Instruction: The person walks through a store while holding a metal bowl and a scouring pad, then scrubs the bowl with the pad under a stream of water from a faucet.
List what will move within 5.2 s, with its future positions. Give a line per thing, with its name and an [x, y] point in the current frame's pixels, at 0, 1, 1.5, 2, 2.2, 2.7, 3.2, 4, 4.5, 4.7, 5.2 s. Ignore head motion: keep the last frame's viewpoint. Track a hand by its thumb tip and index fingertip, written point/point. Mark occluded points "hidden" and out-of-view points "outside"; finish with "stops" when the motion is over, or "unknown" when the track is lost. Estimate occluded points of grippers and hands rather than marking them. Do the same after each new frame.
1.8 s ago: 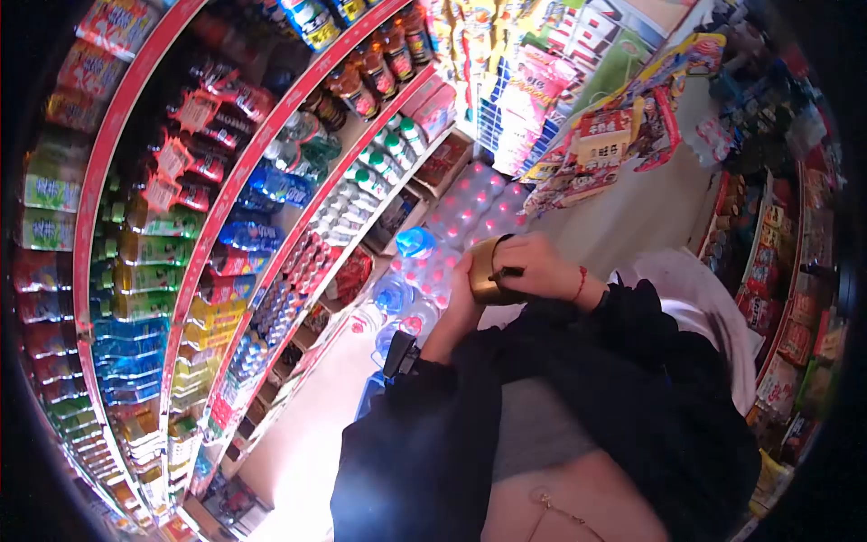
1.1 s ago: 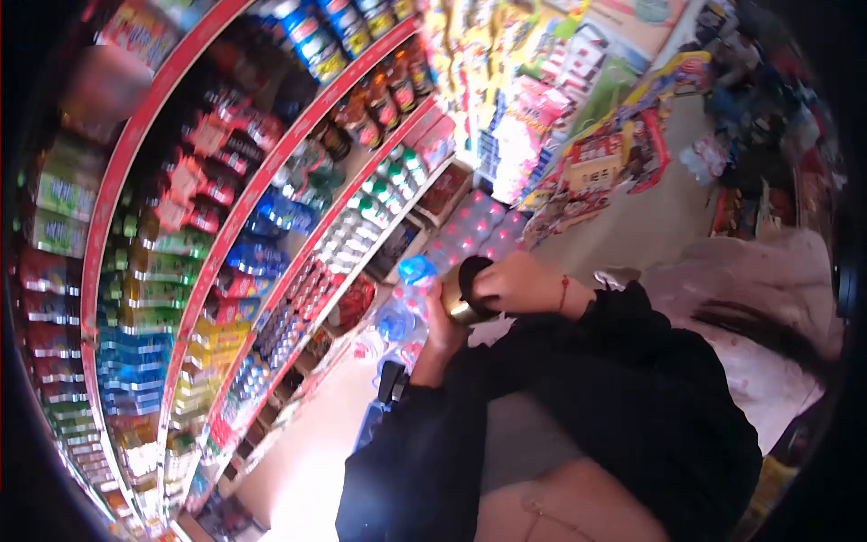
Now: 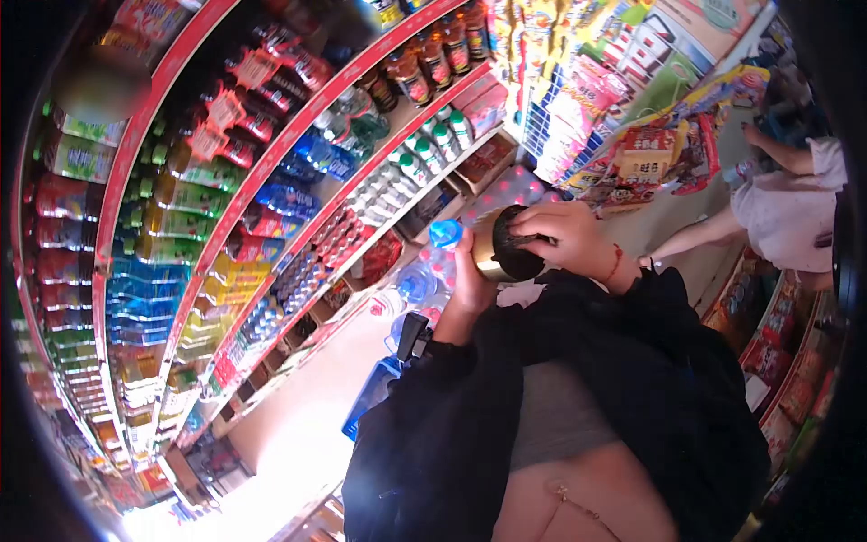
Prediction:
gold metal bowl: [504, 244] [401, 291] [416, 302] [418, 312] [418, 314] [389, 343] [473, 280] [524, 277] [513, 277] [500, 279] [521, 276]
steel wool scouring pad: [528, 241] [532, 235] [479, 243] [467, 236] [480, 232] [494, 239] [501, 289] [540, 301] [532, 296] [533, 291] [537, 281]
left hand: [463, 226]/[504, 213] [360, 307]/[379, 277] [375, 317]/[398, 285] [361, 312]/[413, 261] [358, 313]/[411, 257] [338, 336]/[391, 294] [436, 264]/[477, 245] [498, 257]/[526, 252] [483, 270]/[510, 254] [465, 270]/[493, 250] [496, 257]/[530, 259]
right hand: [531, 243]/[525, 229] [548, 214]/[532, 216] [495, 230]/[477, 220] [483, 235]/[463, 203] [496, 226]/[476, 194] [510, 241]/[495, 205] [514, 292]/[505, 277] [542, 318]/[534, 299] [538, 310]/[524, 291] [530, 311]/[510, 303] [541, 291]/[531, 273]

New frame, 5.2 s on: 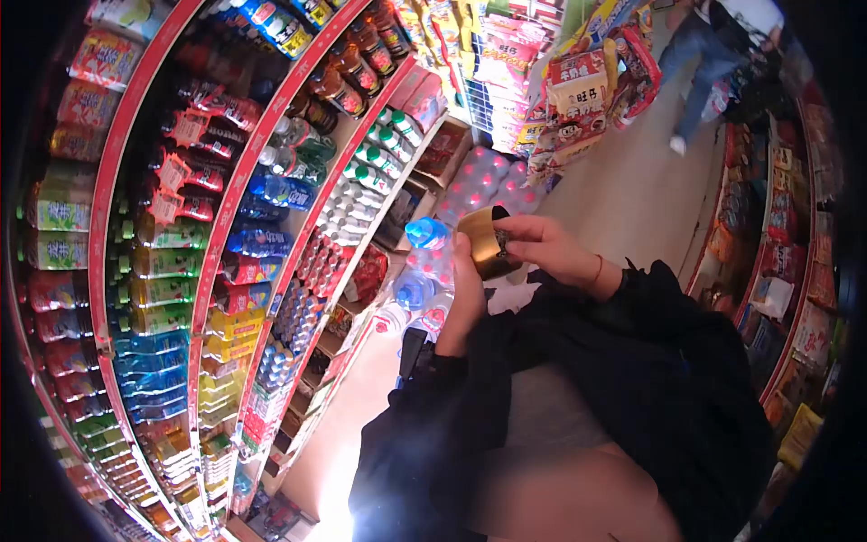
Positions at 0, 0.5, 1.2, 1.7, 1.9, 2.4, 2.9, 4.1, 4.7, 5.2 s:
gold metal bowl: [486, 243] [504, 244] [447, 265] [441, 281] [440, 283] [458, 279] [475, 265] [470, 271] [477, 269] [463, 271]
steel wool scouring pad: [503, 243] [503, 236] [504, 226] [538, 217] [546, 220] [563, 225] [511, 262] hidden hidden hidden
left hand: [453, 231]/[491, 224] [474, 224]/[510, 221] [393, 250]/[438, 228] [379, 261]/[442, 227] [377, 261]/[444, 227] [393, 264]/[453, 231] [422, 250]/[472, 226] [436, 253]/[469, 236] [445, 256]/[480, 239] [429, 257]/[465, 240]
right hand: [510, 251]/[494, 236] [521, 266]/[510, 256] [534, 249]/[513, 241] [570, 222]/[548, 188] [579, 219]/[552, 187] [593, 218]/[563, 192] [558, 253]/[540, 232] [486, 281]/[470, 273] [496, 289]/[492, 284] [488, 286]/[485, 283]

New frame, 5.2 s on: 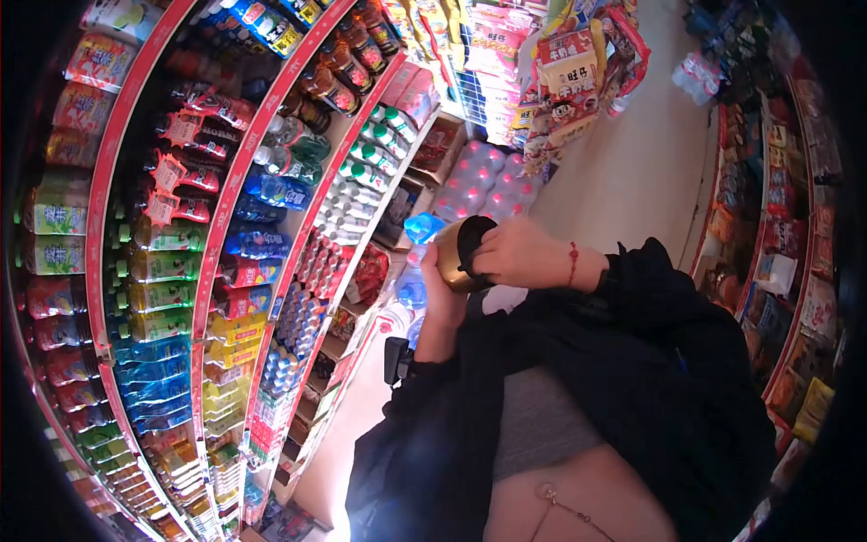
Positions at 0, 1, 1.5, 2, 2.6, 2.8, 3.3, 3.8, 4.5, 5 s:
gold metal bowl: [465, 255] [462, 251] [462, 252] [466, 254] [461, 259] [436, 270] [446, 277] [441, 277] [413, 288] [384, 318]
steel wool scouring pad: hidden hidden hidden hidden hidden [453, 264] hidden hidden [437, 269] [429, 221]
left hand: [429, 242]/[465, 223] [425, 239]/[459, 221] [427, 241]/[458, 224] [432, 242]/[463, 224] [417, 250]/[453, 224] [384, 267]/[427, 230] [400, 277]/[437, 240] [403, 276]/[437, 250] [368, 294]/[399, 257] [327, 333]/[363, 270]
right hand: [491, 268]/[488, 265] [483, 268]/[485, 264] [484, 270]/[486, 265] [484, 269]/[486, 266] [476, 263]/[468, 260] [488, 263]/[471, 259] [477, 292]/[461, 292] [470, 282]/[465, 277] [465, 271]/[442, 255] [447, 204]/[417, 193]

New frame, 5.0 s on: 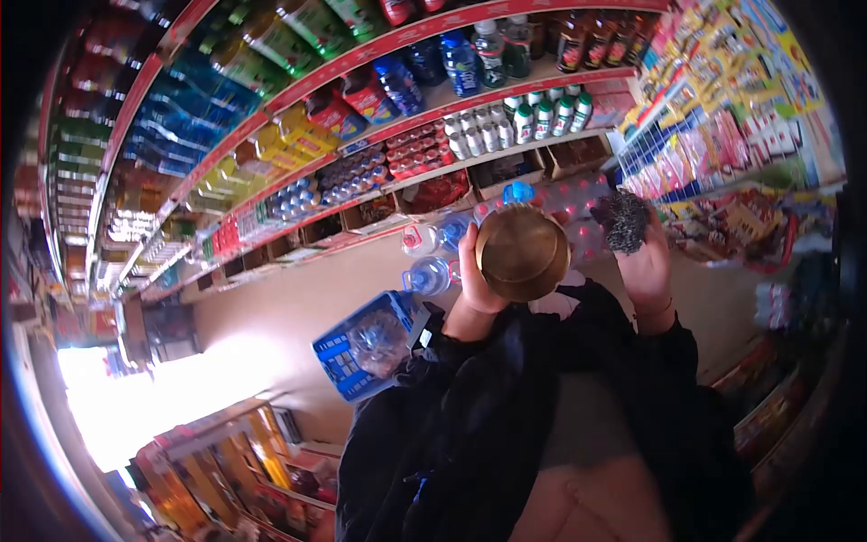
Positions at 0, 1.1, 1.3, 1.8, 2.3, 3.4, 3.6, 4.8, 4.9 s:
gold metal bowl: [522, 253] [504, 299] [515, 288] [524, 273] [544, 252] [554, 263] [545, 260] stops
steel wool scouring pad: [622, 221] [539, 292] hidden hidden hidden hidden hidden hidden hidden
left hand: [462, 220]/[534, 200] [446, 312]/[481, 228] [475, 297]/[497, 229] [485, 273]/[514, 222] [501, 253]/[528, 207] [513, 251]/[538, 222] [505, 254]/[529, 222] [507, 260]/[516, 220] [504, 265]/[512, 219]
right hand: [648, 225]/[632, 195] [574, 311]/[561, 312] [554, 300]/[543, 299] [556, 300]/[543, 294] [568, 285]/[546, 271] [579, 286]/[571, 277] [577, 282]/[570, 274] [564, 277]/[544, 267] [566, 275]/[548, 266]

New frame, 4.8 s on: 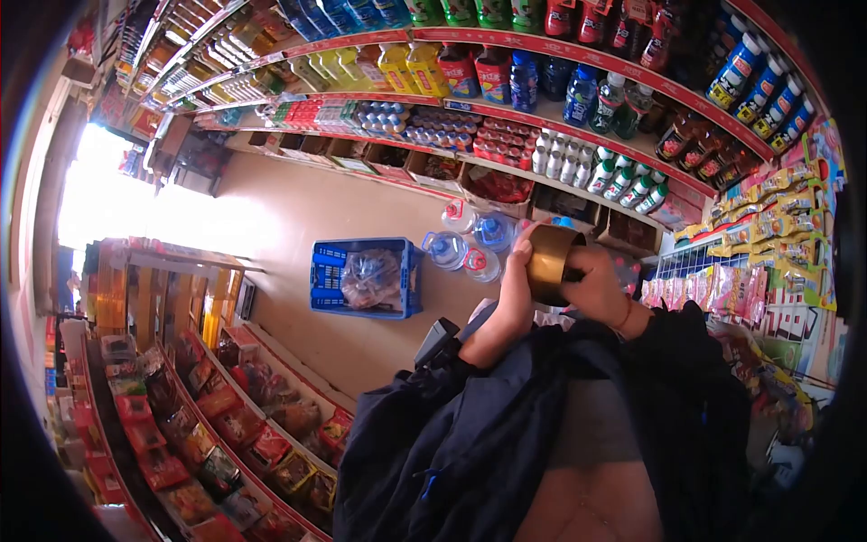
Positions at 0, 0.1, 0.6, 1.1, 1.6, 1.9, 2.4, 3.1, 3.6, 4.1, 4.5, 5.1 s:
gold metal bowl: [553, 264] [552, 263] [556, 262] [556, 264] [549, 260] [553, 262] [570, 260] [570, 255] [557, 248] [553, 270] [547, 264] [590, 263]
steel wool scouring pad: hidden hidden hidden hidden hidden hidden hidden hidden [584, 255] [664, 250] [659, 256] [614, 278]
left hand: [524, 245]/[548, 224] [520, 244]/[546, 219] [527, 244]/[552, 218] [526, 240]/[557, 216] [517, 248]/[544, 209] [527, 271]/[539, 207] [549, 278]/[554, 207] [539, 271]/[552, 201] [515, 243]/[546, 192] [506, 221]/[570, 205] [509, 221]/[559, 201] [565, 275]/[568, 204]
right hand: [557, 286]/[548, 269] [559, 285]/[550, 268] [557, 286]/[552, 265] [557, 295]/[552, 279] [557, 289]/[548, 269] [558, 282]/[551, 262] [570, 270]/[566, 248] [580, 283]/[572, 262] [592, 277]/[594, 243] [659, 271]/[675, 234] [654, 278]/[671, 240] [606, 287]/[607, 258]

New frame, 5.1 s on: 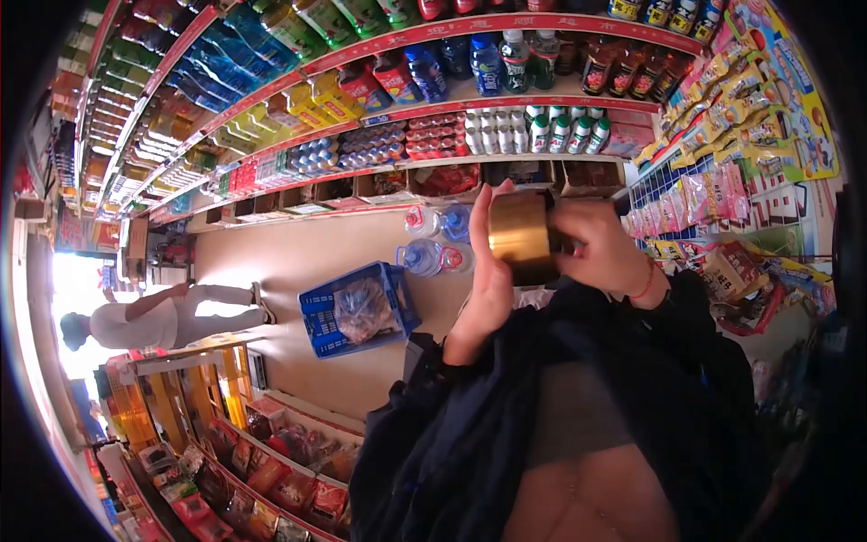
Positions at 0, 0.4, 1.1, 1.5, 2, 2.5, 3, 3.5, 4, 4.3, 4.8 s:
left hand: [495, 263]/[483, 185] [534, 272]/[513, 194] [486, 222]/[508, 195] [488, 235]/[503, 193] [527, 244]/[497, 193] [527, 238]/[503, 186] [528, 243]/[506, 186] [517, 257]/[501, 187] [507, 273]/[483, 188] [522, 292]/[487, 202] [530, 288]/[483, 204]
right hand: [556, 253]/[545, 224] [552, 258]/[541, 224] [537, 273]/[527, 263] [534, 264]/[528, 249] [530, 243]/[525, 221] [532, 246]/[520, 221] [543, 258]/[534, 238] [537, 268]/[524, 250] [527, 267]/[516, 249] [519, 242]/[511, 219] [519, 244]/[508, 218]

